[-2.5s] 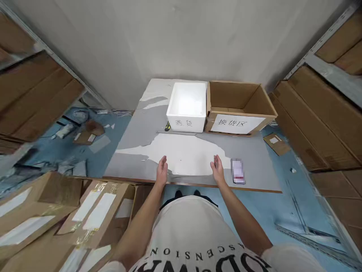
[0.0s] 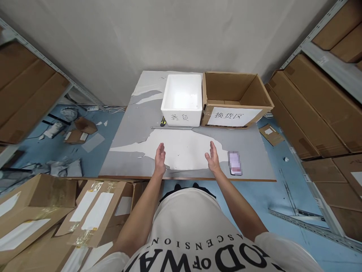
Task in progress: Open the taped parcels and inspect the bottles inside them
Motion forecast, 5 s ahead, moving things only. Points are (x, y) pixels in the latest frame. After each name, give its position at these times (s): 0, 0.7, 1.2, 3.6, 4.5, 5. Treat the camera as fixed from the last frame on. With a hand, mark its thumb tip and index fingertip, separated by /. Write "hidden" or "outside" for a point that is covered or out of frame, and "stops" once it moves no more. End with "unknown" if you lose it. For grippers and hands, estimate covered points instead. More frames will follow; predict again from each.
small taped cardboard parcel: (98, 211) (98, 211) (98, 211) (161, 161) (190, 151) (191, 151)
left hand: (162, 153)/(162, 143) (157, 157)/(156, 147) (103, 217)/(98, 200) (123, 180)/(135, 159) (172, 152)/(173, 144) (170, 153)/(169, 145)
right hand: (206, 154)/(211, 142) (204, 151)/(208, 139) (164, 159)/(164, 144) (187, 161)/(186, 149) (209, 154)/(210, 147) (208, 156)/(211, 148)

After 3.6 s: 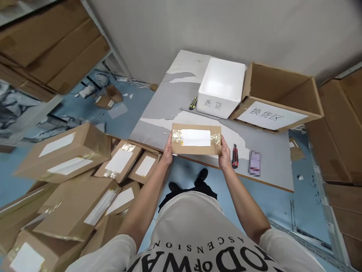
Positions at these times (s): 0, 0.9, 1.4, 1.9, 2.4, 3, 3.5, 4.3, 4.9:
small taped cardboard parcel: (196, 140) (219, 139) (219, 140) (217, 140) (217, 139) (215, 139) (216, 139) (219, 138) (217, 136)
left hand: (168, 145)/(174, 131) (206, 134)/(204, 128) (203, 135)/(200, 128) (202, 145)/(201, 143) (203, 131)/(201, 133) (200, 135)/(198, 135) (200, 144)/(199, 142) (204, 133)/(201, 131) (200, 134)/(199, 132)
right hand: (224, 145)/(222, 135) (241, 147)/(240, 141) (239, 148)/(241, 142) (231, 154)/(230, 151) (236, 140)/(233, 144) (237, 143)/(233, 143) (229, 154)/(228, 150) (237, 138)/(236, 141) (239, 144)/(237, 142)

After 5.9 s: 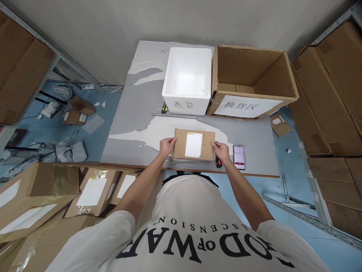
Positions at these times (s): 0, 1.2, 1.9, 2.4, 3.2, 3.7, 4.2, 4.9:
red and black utility knife: (218, 160) (218, 160) (218, 160) (218, 150) (174, 128) (169, 124) (173, 120) (169, 122)
left hand: (176, 138)/(176, 139) (175, 148)/(175, 144) (178, 141)/(174, 135) (179, 143)/(173, 136) (184, 154)/(185, 144) (186, 151)/(186, 143) stops
right hand: (212, 143)/(211, 143) (213, 151)/(213, 145) (217, 140)/(215, 141) (216, 158)/(220, 154) (193, 140)/(189, 134) (192, 138)/(187, 134) (195, 137)/(191, 136) (192, 137)/(188, 133)

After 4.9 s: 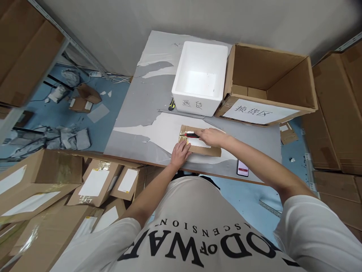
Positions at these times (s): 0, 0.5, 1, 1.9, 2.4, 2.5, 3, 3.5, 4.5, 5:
red and black utility knife: (193, 135) (192, 137) (197, 138) (237, 150) (239, 156) (237, 155) (236, 156) (236, 168) (231, 156) (228, 129)
left hand: (190, 152)/(191, 144) (190, 152)/(191, 144) (191, 152)/(191, 144) (192, 152)/(193, 145) (198, 152)/(195, 137) (199, 152)/(197, 132) (201, 155)/(198, 133) (200, 156)/(198, 132) (189, 130)/(189, 127) (183, 153)/(182, 149)
right hand: (200, 139)/(196, 135) (201, 140)/(195, 137) (207, 141)/(202, 140) (248, 155)/(239, 150) (241, 159)/(237, 153) (237, 158)/(234, 153) (237, 159)/(232, 153) (235, 168)/(229, 163) (231, 156)/(230, 155) (227, 128)/(227, 128)

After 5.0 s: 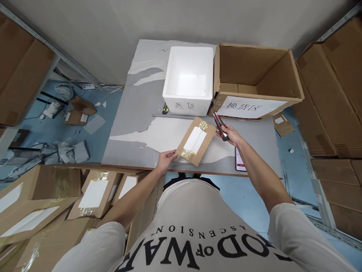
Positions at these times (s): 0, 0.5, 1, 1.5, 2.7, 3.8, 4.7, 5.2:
red and black utility knife: (220, 126) (216, 122) (218, 158) (214, 160) (219, 126) (233, 146) (231, 158) (226, 147)
left hand: (179, 154)/(178, 151) (182, 162)/(181, 158) (188, 120)/(189, 119) (191, 124)/(191, 123) (173, 149)/(169, 146) (190, 153)/(187, 128) (191, 153)/(187, 129) (190, 153)/(188, 136)
right hand: (220, 126)/(220, 125) (216, 124)/(216, 123) (218, 164)/(216, 161) (215, 165)/(212, 163) (217, 126)/(217, 126) (225, 154)/(222, 152) (229, 164)/(226, 161) (225, 154)/(227, 148)

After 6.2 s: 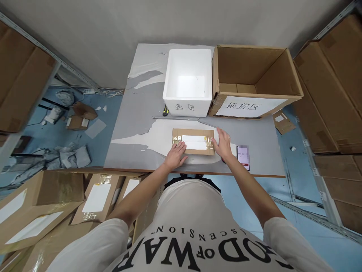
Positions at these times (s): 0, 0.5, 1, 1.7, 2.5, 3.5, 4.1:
left hand: (186, 156)/(186, 146) (185, 154)/(187, 147) (185, 156)/(187, 148) (175, 157)/(179, 135) (184, 147)/(189, 142) (185, 160)/(171, 135) (187, 160)/(176, 140)
right hand: (213, 139)/(216, 128) (201, 136)/(199, 132) (205, 123)/(206, 117) (202, 154)/(203, 146) (204, 148)/(201, 147) (207, 157)/(215, 134) (186, 147)/(177, 138)

